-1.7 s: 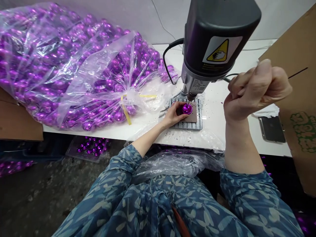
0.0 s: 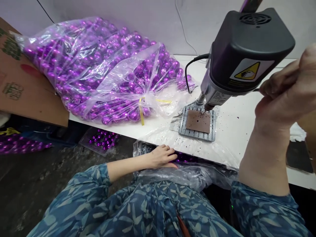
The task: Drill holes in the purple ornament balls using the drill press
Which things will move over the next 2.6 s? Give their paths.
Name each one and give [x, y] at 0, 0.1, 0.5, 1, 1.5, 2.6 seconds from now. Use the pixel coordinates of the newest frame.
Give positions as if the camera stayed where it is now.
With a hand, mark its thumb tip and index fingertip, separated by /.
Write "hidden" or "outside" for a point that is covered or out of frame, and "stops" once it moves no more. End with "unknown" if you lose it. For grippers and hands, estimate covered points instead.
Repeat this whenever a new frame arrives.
shiny purple ornament ball: hidden hidden [159, 84] [171, 95] [188, 113] [191, 116]
left hand: [178, 169]/[179, 160] [177, 140]/[176, 140] [167, 94]/[165, 85] [173, 94]/[171, 88] [187, 110]/[186, 106] [193, 119]/[188, 112]
right hand: outside/[293, 86] outside/[292, 88] outside/[295, 89] outside/[295, 89] [313, 48]/[291, 85] outside/[291, 87]

